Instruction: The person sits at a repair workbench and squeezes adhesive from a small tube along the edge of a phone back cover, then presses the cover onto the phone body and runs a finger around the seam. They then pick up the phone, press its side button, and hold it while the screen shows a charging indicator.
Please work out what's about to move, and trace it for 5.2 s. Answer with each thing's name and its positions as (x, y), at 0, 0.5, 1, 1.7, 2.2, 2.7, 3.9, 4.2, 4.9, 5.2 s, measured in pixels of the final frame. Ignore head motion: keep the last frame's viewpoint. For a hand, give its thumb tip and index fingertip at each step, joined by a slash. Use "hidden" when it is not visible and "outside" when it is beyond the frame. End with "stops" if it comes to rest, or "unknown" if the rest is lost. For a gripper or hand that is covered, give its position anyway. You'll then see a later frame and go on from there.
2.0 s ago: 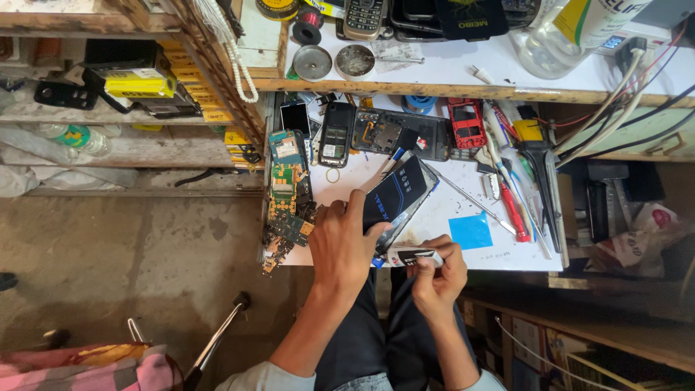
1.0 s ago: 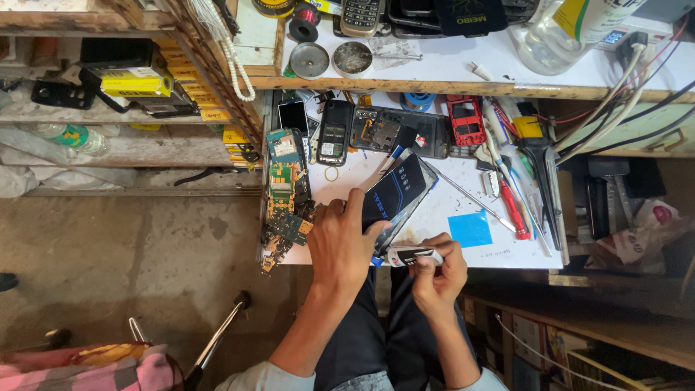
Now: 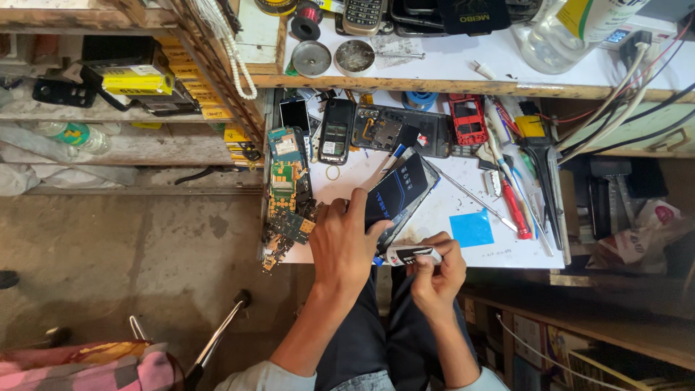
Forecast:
white adhesive tube: (413, 255) (413, 255) (414, 254) (415, 256) (417, 256) (418, 255) (435, 253) (454, 246) (478, 230) (484, 215)
left hand: (388, 224)/(361, 198) (388, 224)/(359, 200) (387, 224)/(361, 200) (389, 225)/(360, 197) (389, 224)/(359, 199) (389, 224)/(359, 200) (386, 222)/(353, 193) (386, 218)/(351, 191) (355, 186)/(352, 191) (354, 185)/(350, 188)
right hand: (423, 250)/(428, 257) (422, 250)/(428, 256) (425, 250)/(430, 256) (425, 251)/(430, 256) (426, 252)/(432, 257) (427, 250)/(434, 257) (447, 248)/(451, 256) (469, 244)/(470, 249) (498, 223)/(492, 229) (501, 214)/(494, 200)

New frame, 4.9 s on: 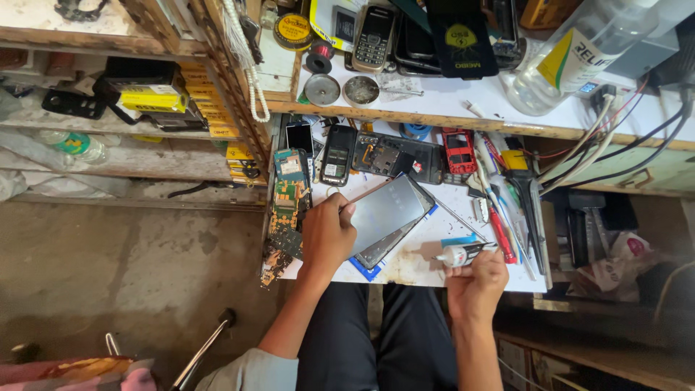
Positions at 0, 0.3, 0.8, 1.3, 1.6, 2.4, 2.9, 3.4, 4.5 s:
white adhesive tube: (466, 254) (472, 239) (437, 240) (403, 238) (409, 238) (433, 227) (439, 235) (439, 234) (439, 245)
black glossy phone panel with blue print: (382, 213) (381, 215) (378, 215) (381, 215) (385, 216) (402, 235) (413, 246) (421, 246) (420, 253)
blue-edged phone body: (391, 237) (391, 237) (391, 237) (391, 237) (391, 237) (396, 256) (413, 250) (419, 251) (417, 255)
left hand: (350, 206)/(346, 211) (349, 206)/(345, 208) (348, 203)/(345, 207) (354, 206)/(349, 210) (357, 206)/(352, 215) (370, 229)/(367, 240) (387, 255)/(384, 255) (383, 219)/(373, 215) (379, 234)/(444, 186)
right hand: (485, 248)/(479, 254) (487, 239)/(481, 226) (460, 229)/(439, 219) (419, 225)/(412, 227) (426, 224)/(419, 230) (440, 208)/(435, 217) (434, 220)/(443, 231) (430, 222)/(447, 225) (430, 232)/(445, 236)

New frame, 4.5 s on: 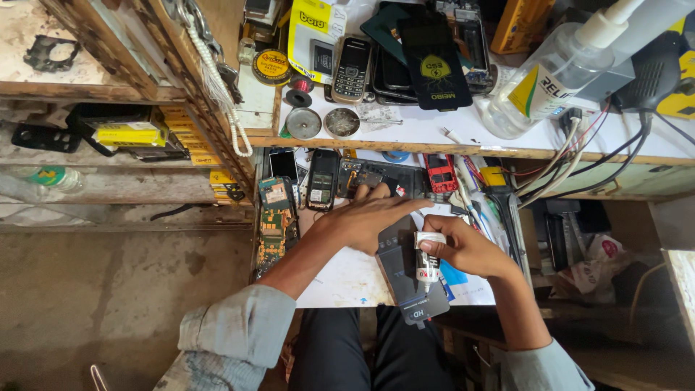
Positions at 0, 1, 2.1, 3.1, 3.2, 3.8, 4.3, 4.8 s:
white adhesive tube: (428, 258) (416, 252) (401, 240) (395, 235) (397, 234) (470, 276) (465, 296) (468, 279)
black glossy phone panel with blue print: (409, 267) (410, 265) (407, 253) (400, 248) (399, 248) (397, 244) (397, 243) (400, 237)
blue-edged phone body: (407, 269) (408, 269) (404, 260) stops
left hand: (369, 251)/(429, 201) (367, 265)/(397, 196) (373, 237)/(374, 221) (375, 234)/(373, 227) (374, 233)/(373, 228) (372, 232)/(370, 229) (373, 228)/(372, 225) (375, 225)/(372, 222)
right hand: (419, 247)/(433, 249) (404, 243)/(417, 237) (386, 241)/(387, 231) (383, 229)/(386, 228) (384, 228)/(397, 225) (488, 263)/(474, 262) (483, 287)/(471, 287) (489, 269)/(477, 265)

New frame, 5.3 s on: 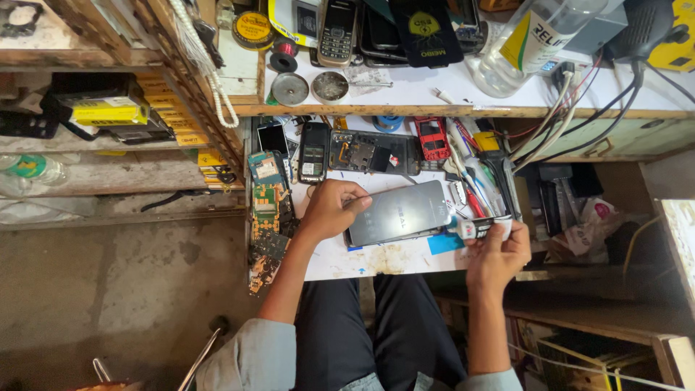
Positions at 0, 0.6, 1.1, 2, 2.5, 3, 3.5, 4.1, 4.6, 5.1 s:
white adhesive tube: (482, 228) (409, 252) (393, 251) (395, 254) (394, 255) (402, 248) (399, 250) stops
left hand: (369, 202)/(367, 200) (371, 203)/(368, 200) (376, 202)/(373, 199) (379, 203)/(377, 198) stops
right hand: (499, 219)/(496, 223) (420, 247)/(425, 254) (402, 249)/(408, 255) (401, 253)/(410, 256) (399, 256)/(407, 255) (408, 248)/(417, 248) (406, 247)/(415, 250) (401, 247)/(409, 246) stops

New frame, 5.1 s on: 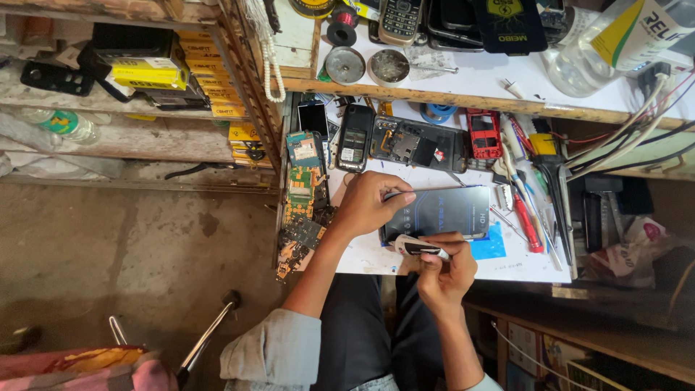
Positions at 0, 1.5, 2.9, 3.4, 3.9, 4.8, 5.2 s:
white adhesive tube: (421, 249) (427, 246) (435, 246) (429, 245) (428, 248) (453, 233) (473, 240)
right hand: (428, 247)/(434, 246) (433, 241)/(441, 244) (443, 240)/(451, 245) (435, 237)/(446, 247) (434, 239)/(445, 249) (461, 265)/(475, 234) (500, 242)/(498, 239)

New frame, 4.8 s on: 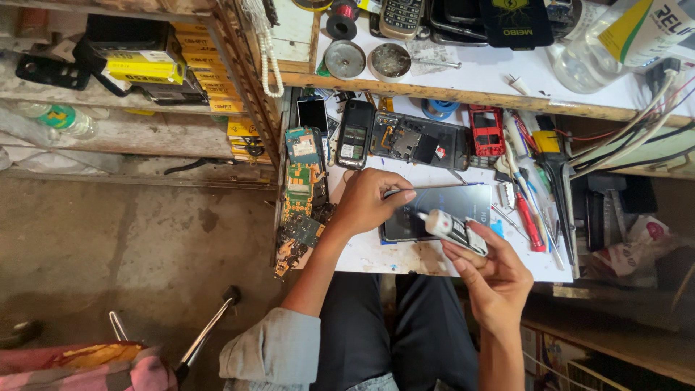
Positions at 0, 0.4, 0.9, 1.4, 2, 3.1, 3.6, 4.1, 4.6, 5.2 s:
white adhesive tube: (454, 231) (474, 238) (456, 233) (442, 242) (429, 244) (428, 246) (430, 246) (428, 246) stops
right hand: (462, 263)/(475, 232) (501, 240)/(499, 237) (472, 234)/(468, 219) (457, 240)/(450, 238) (441, 240)/(435, 241) (437, 243)/(437, 241) (441, 242)/(438, 240) (439, 244)/(437, 242) stops

